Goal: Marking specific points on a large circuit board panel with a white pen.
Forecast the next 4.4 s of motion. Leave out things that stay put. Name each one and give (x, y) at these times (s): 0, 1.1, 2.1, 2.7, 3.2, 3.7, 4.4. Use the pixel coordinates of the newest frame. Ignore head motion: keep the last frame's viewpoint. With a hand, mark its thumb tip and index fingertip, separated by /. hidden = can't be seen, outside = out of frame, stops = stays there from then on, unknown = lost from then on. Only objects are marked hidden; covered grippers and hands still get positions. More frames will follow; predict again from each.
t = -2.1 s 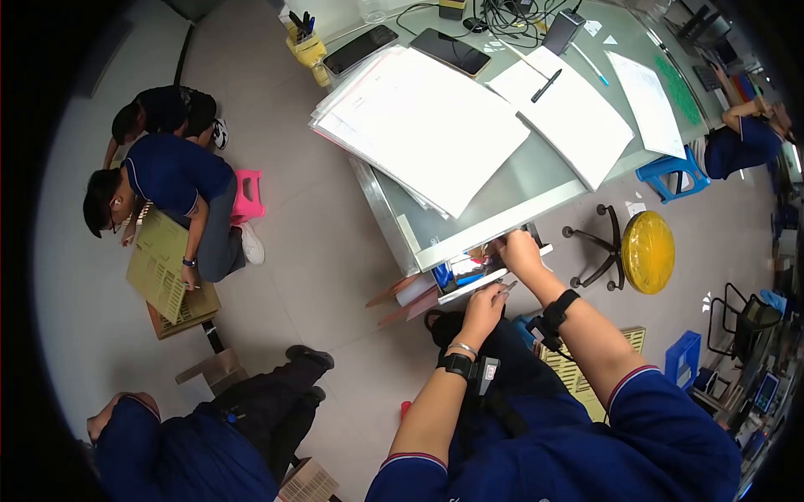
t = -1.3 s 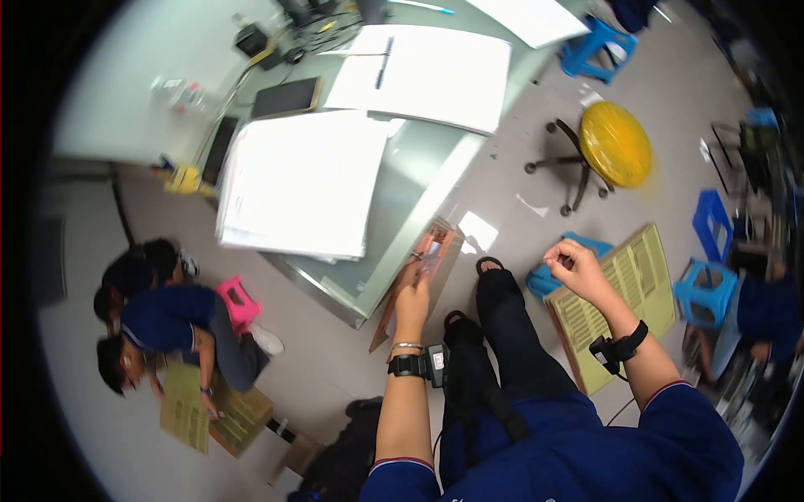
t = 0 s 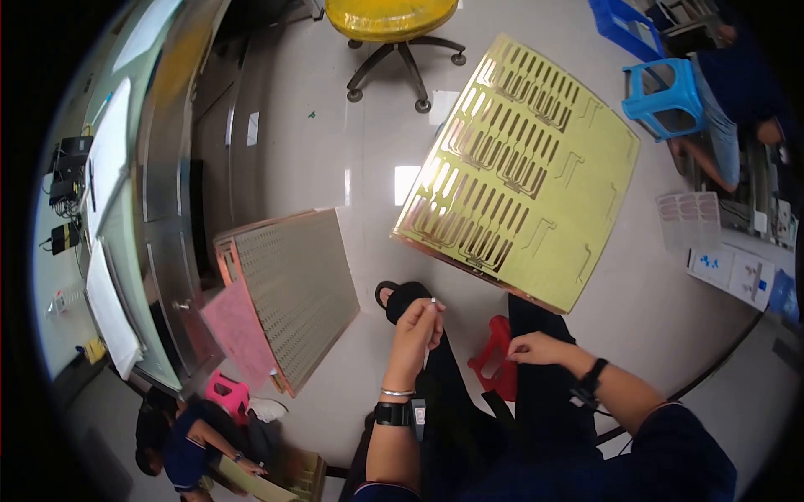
white pen-shaped craft knife: (430, 333) (469, 302) (518, 362) (535, 338) (531, 334) (528, 333) (540, 335)
left hand: (433, 305)/(442, 308) (470, 302)/(473, 302) (530, 363)/(524, 363) (539, 338)/(539, 334) (535, 337)/(538, 332) (537, 334)/(537, 331) (543, 333)/(543, 338)
right hand: (512, 359)/(511, 358) (474, 289)/(475, 286) (542, 373)/(542, 367) (562, 335)/(561, 331) (553, 342)/(553, 339) (551, 338)/(551, 333) (548, 340)/(544, 333)

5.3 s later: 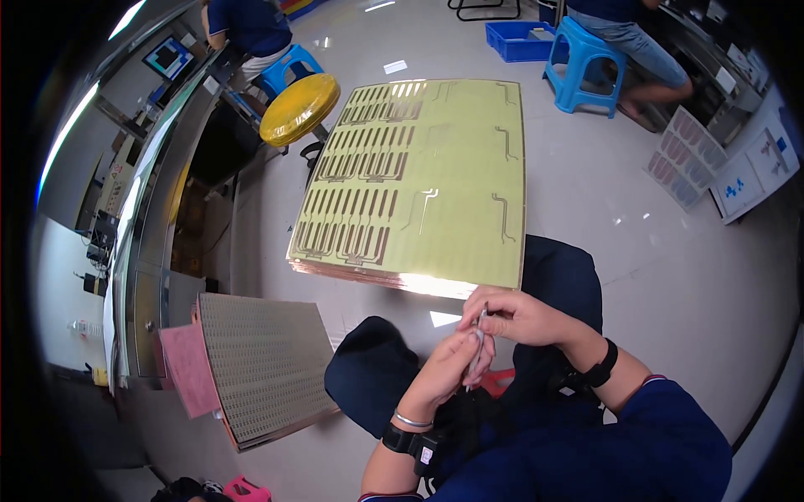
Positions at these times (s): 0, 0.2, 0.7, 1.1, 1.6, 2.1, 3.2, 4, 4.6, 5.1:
white pen-shaped craft knife: (477, 341) (482, 342) (484, 314) (493, 313) (594, 249) hidden (521, 138) (560, 314) (487, 399) (475, 406)
large yellow-green circuit board panel: (417, 176) (417, 176) (417, 176) (417, 176) (417, 176) (434, 199) (416, 217) (415, 261) (420, 269) (416, 273)
left hand: (475, 333)/(490, 351) (478, 333)/(496, 356) (483, 316)/(496, 329) (491, 318)/(504, 331) (512, 315)/(525, 322) (457, 317)/(473, 317) (431, 347)/(448, 349) (339, 374)/(354, 364) (335, 383)/(351, 380) (333, 383)/(348, 383)
right hand: (479, 323)/(468, 326) (482, 324)/(475, 331) (487, 292)/(473, 308) (498, 285)/(480, 295) (565, 226)/(560, 223) (562, 119)/(553, 109) (520, 127)/(513, 120) (523, 316)/(513, 306) (466, 401)/(449, 400) (460, 408)/(443, 406)

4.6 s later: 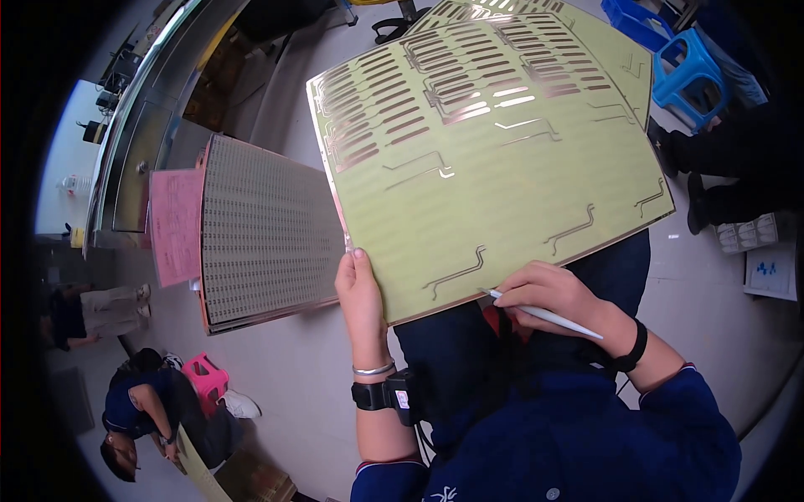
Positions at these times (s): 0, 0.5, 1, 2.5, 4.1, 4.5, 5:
white pen-shaped craft knife: (546, 315) (529, 321) (529, 312) (551, 308) (565, 304) stops
left hand: (355, 251)/(374, 255) (352, 250)/(370, 257) (347, 255)/(359, 249) stops
right hand: (518, 312)/(505, 303) (506, 319)/(494, 310) (495, 306)/(480, 293) (522, 297)/(517, 288) (542, 286)/(536, 283) (540, 289)/(535, 281) (535, 290)/(530, 284)

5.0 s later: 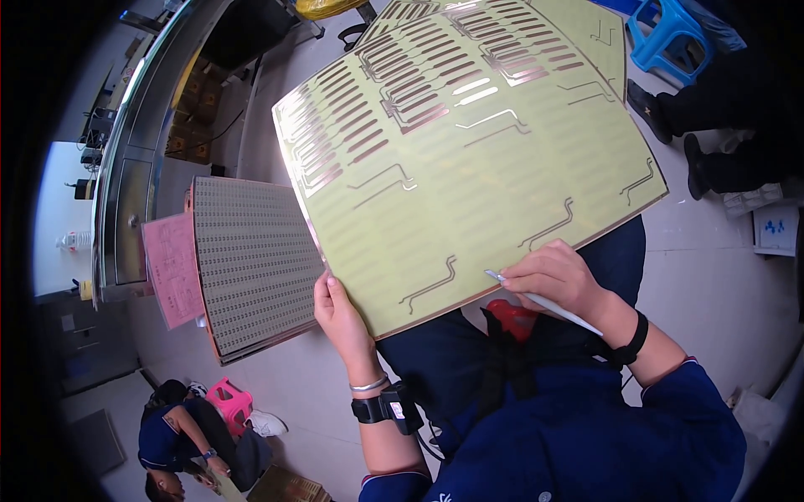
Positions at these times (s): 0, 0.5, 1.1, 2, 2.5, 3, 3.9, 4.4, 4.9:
white pen-shaped craft knife: (546, 304) (548, 292) (547, 293) (556, 258) (543, 263) (546, 263) (545, 261) (541, 262) (532, 260)
right hand: (521, 290)/(513, 286) (521, 273)/(515, 267) (522, 269)/(515, 265) (525, 244)/(520, 232) (517, 246)/(512, 237) (518, 242)/(515, 235) (519, 241)/(516, 233) (510, 243)/(506, 233) (504, 242)/(499, 232)

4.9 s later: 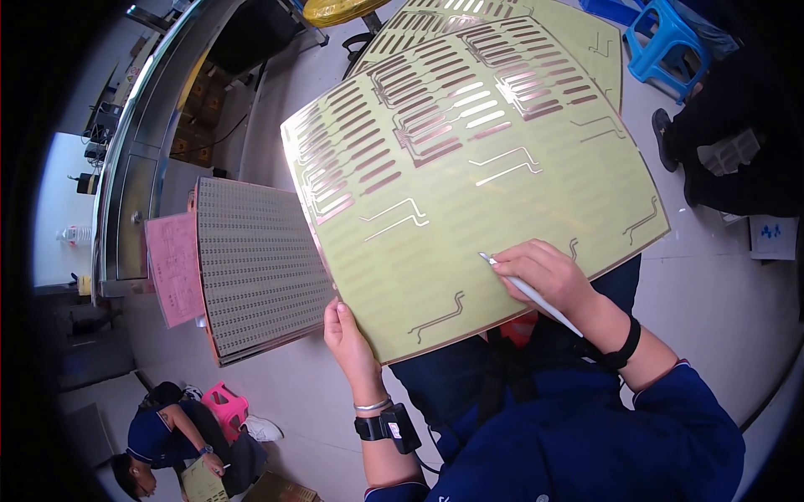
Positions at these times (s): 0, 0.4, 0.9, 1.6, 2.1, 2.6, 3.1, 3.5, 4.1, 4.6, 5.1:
white pen-shaped craft knife: (534, 295) (545, 290) (554, 287) (555, 285) (562, 290) (560, 290) (560, 289) (494, 339) (586, 247) (550, 262) (551, 259)
left hand: (339, 303)/(350, 294) (339, 304)/(350, 294) (338, 305)/(348, 294) (338, 304)/(348, 296) (337, 306)/(347, 297) (337, 306)/(347, 297) (338, 305)/(348, 296) (340, 304)/(350, 294) (339, 311)/(350, 305) (336, 312)/(348, 309) (336, 311)/(351, 311)
right hand: (508, 276)/(505, 268) (517, 271)/(515, 261) (531, 267)/(530, 259) (529, 265)/(530, 259) (538, 269)/(537, 263) (537, 269)/(537, 263) (538, 267)/(532, 259) (487, 340)/(467, 329) (545, 242)/(538, 227) (529, 248)/(522, 235) (528, 244)/(522, 233)

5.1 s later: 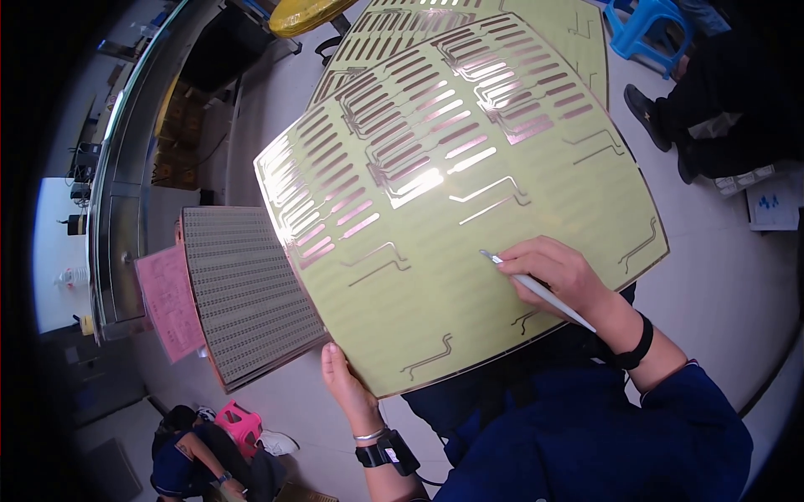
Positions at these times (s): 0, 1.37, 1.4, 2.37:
white pen-shaped craft knife: (541, 291) (566, 277) (566, 277) (573, 267)
right hand: (517, 274)/(510, 267) (541, 259)/(537, 246) unknown

